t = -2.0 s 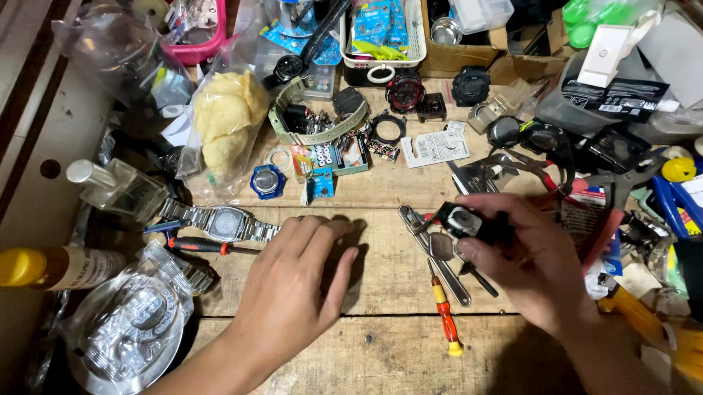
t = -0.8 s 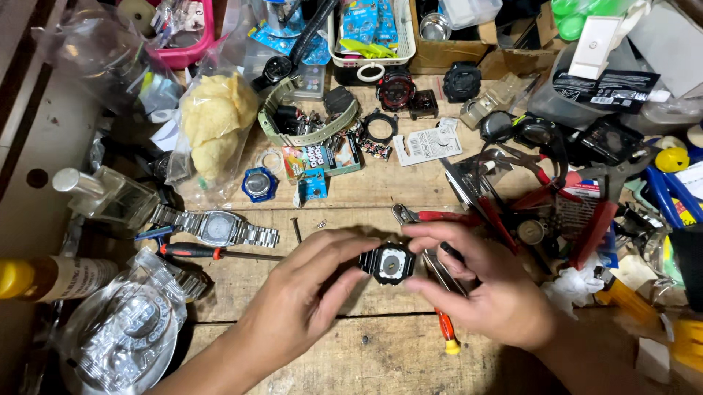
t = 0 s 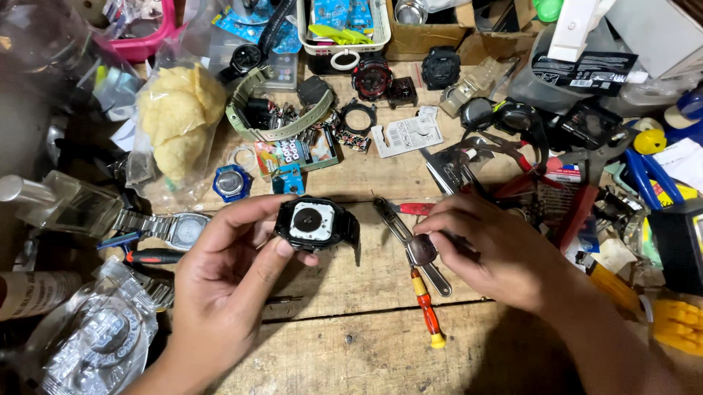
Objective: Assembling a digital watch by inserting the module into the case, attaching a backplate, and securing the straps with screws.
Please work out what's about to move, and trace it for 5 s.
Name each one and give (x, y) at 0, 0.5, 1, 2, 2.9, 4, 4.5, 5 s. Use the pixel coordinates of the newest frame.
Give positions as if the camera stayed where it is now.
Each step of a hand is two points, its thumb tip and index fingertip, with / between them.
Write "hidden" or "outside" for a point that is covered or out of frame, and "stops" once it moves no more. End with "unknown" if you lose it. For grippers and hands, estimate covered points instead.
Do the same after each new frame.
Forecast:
black digital watch with open back: (311, 223) (310, 228) (281, 217) (298, 227) (324, 225) (363, 287) (358, 291) (356, 289)
square metal watch backplate: (423, 249) (461, 221) (460, 224) (454, 225) stops
red and yellow precision screwdriver: (425, 304) (425, 304) (425, 304) hidden hidden hidden (407, 263) hidden
small black precision screwdriver: (458, 267) (458, 267) (458, 267) (416, 274) hidden (401, 263) (438, 273) (430, 276)
left hand: (287, 247)/(289, 205) (287, 249)/(286, 208) (258, 244)/(249, 201) (272, 252)/(257, 210) (285, 250)/(274, 207) (326, 300)/(344, 285) (339, 314)/(338, 289) (347, 313)/(347, 299)
right hand: (434, 243)/(420, 231) (451, 245)/(444, 216) (453, 244)/(452, 208) (427, 299)/(415, 293) (371, 250)/(383, 257) (392, 306)/(384, 282) (415, 279)/(392, 244) (400, 281)/(394, 263)

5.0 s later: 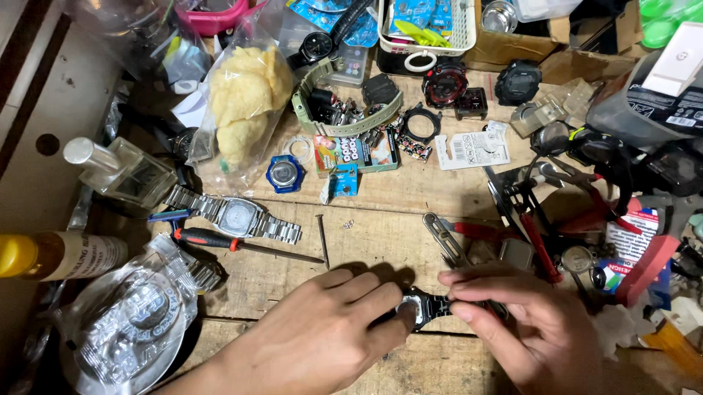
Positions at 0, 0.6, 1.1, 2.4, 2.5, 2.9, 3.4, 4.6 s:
small black precision screwdriver: (489, 306) (484, 310) (481, 314) hidden hidden hidden hidden (464, 304)
right hand: (458, 307)/(455, 287) (440, 311)/(444, 287) (435, 308)/(445, 287) (431, 313)/(449, 293) (431, 313)/(448, 293) (431, 312)/(451, 292) (427, 313)/(438, 294) (443, 310)/(431, 286)

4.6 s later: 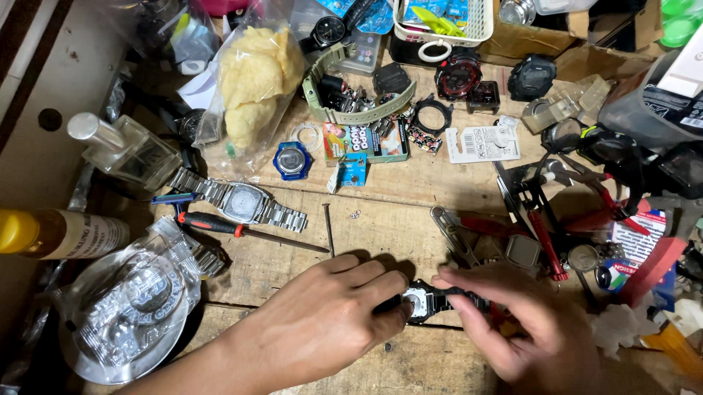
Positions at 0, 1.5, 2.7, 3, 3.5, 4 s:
right hand: (452, 304)/(441, 279) (453, 307)/(436, 291) (436, 309)/(443, 286) (456, 300)/(432, 276) (454, 301)/(431, 278) (442, 297)/(441, 275)

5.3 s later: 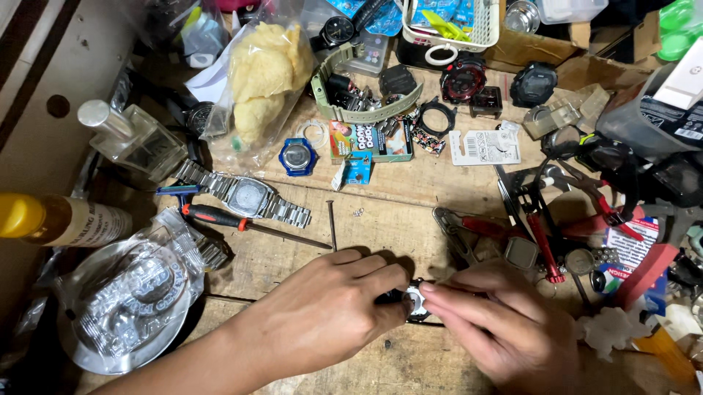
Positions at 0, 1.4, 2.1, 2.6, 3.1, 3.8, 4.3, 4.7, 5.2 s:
black digital watch with open back: (415, 301) (411, 300) (413, 302) (414, 302) (415, 302) (414, 301) (413, 302) (415, 301) (418, 315)
small black precision screwdriver: (467, 293) hidden (423, 221) (398, 225) (425, 223) (440, 270) (431, 282) hidden hidden
left hand: (402, 310)/(396, 306) (401, 322)/(399, 289) (401, 323)/(404, 286) (399, 326)/(398, 291) (399, 323)/(394, 295) (401, 322)/(399, 294) (402, 323)/(400, 294) (430, 318)/(439, 272) (423, 308)/(435, 284)
right hand: (425, 305)/(427, 283) (425, 306)/(428, 287) (426, 298)/(422, 283) (419, 247)/(417, 231) (430, 244)/(419, 212) (442, 279)/(434, 261) (425, 292)/(433, 273) (428, 301)/(440, 281) (441, 299)/(427, 272)

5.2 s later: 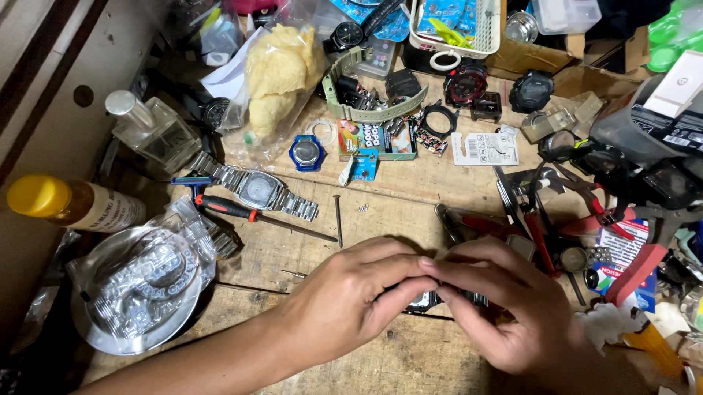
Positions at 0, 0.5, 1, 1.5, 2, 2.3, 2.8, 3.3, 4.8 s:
black digital watch with open back: (423, 300) (419, 303) (414, 293) (413, 293) stops
small black precision screwdriver: hidden hidden hidden hidden hidden hidden hidden (455, 301) (460, 322)
left hand: (428, 293)/(438, 272) (427, 296)/(439, 281) (419, 298)/(430, 279) (414, 301)/(425, 283) (409, 308)/(424, 282) (404, 314)/(415, 287) (407, 314)/(411, 287) (406, 313)/(417, 283) (406, 313)/(411, 289)
right hand: (443, 289)/(430, 262) (422, 302)/(439, 281) (425, 294)/(439, 277) (437, 291)/(420, 254) (427, 284)/(436, 272) (416, 291)/(422, 277) (417, 294)/(413, 266) (420, 295)/(420, 277) (421, 291)/(414, 277)

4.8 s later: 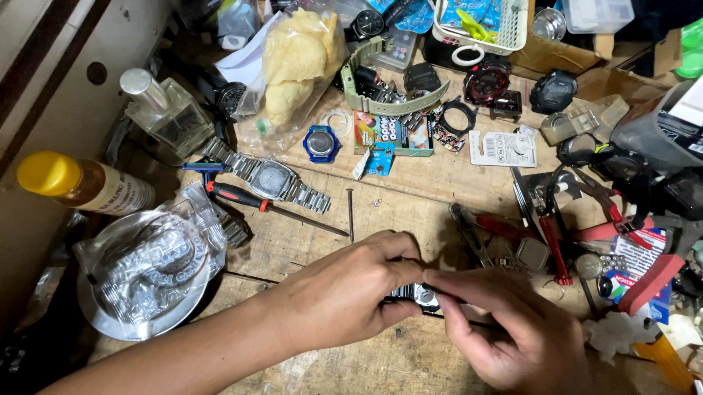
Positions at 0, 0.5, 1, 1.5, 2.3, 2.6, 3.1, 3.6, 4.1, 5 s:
black digital watch with open back: (424, 295) (425, 295) (423, 293) (422, 293) (431, 303) (426, 298) (424, 296) (423, 297) (422, 294) (433, 307)
left hand: (421, 313)/(426, 288) (420, 313)/(426, 286) (422, 311)/(423, 288) (422, 311)/(430, 284) (434, 299)/(431, 297) (431, 299)/(434, 292) (428, 301)/(441, 292) (433, 306)/(441, 291) (438, 305)/(438, 291) (428, 300)/(438, 291)
right hand: (439, 291)/(433, 276) (440, 292)/(437, 275) (435, 300)/(433, 281) (433, 296)/(438, 278) (444, 301)/(433, 271) (432, 305)/(443, 285) (429, 307)/(444, 292) (422, 313)/(444, 296) (431, 308)/(446, 287) (438, 298)/(442, 281)

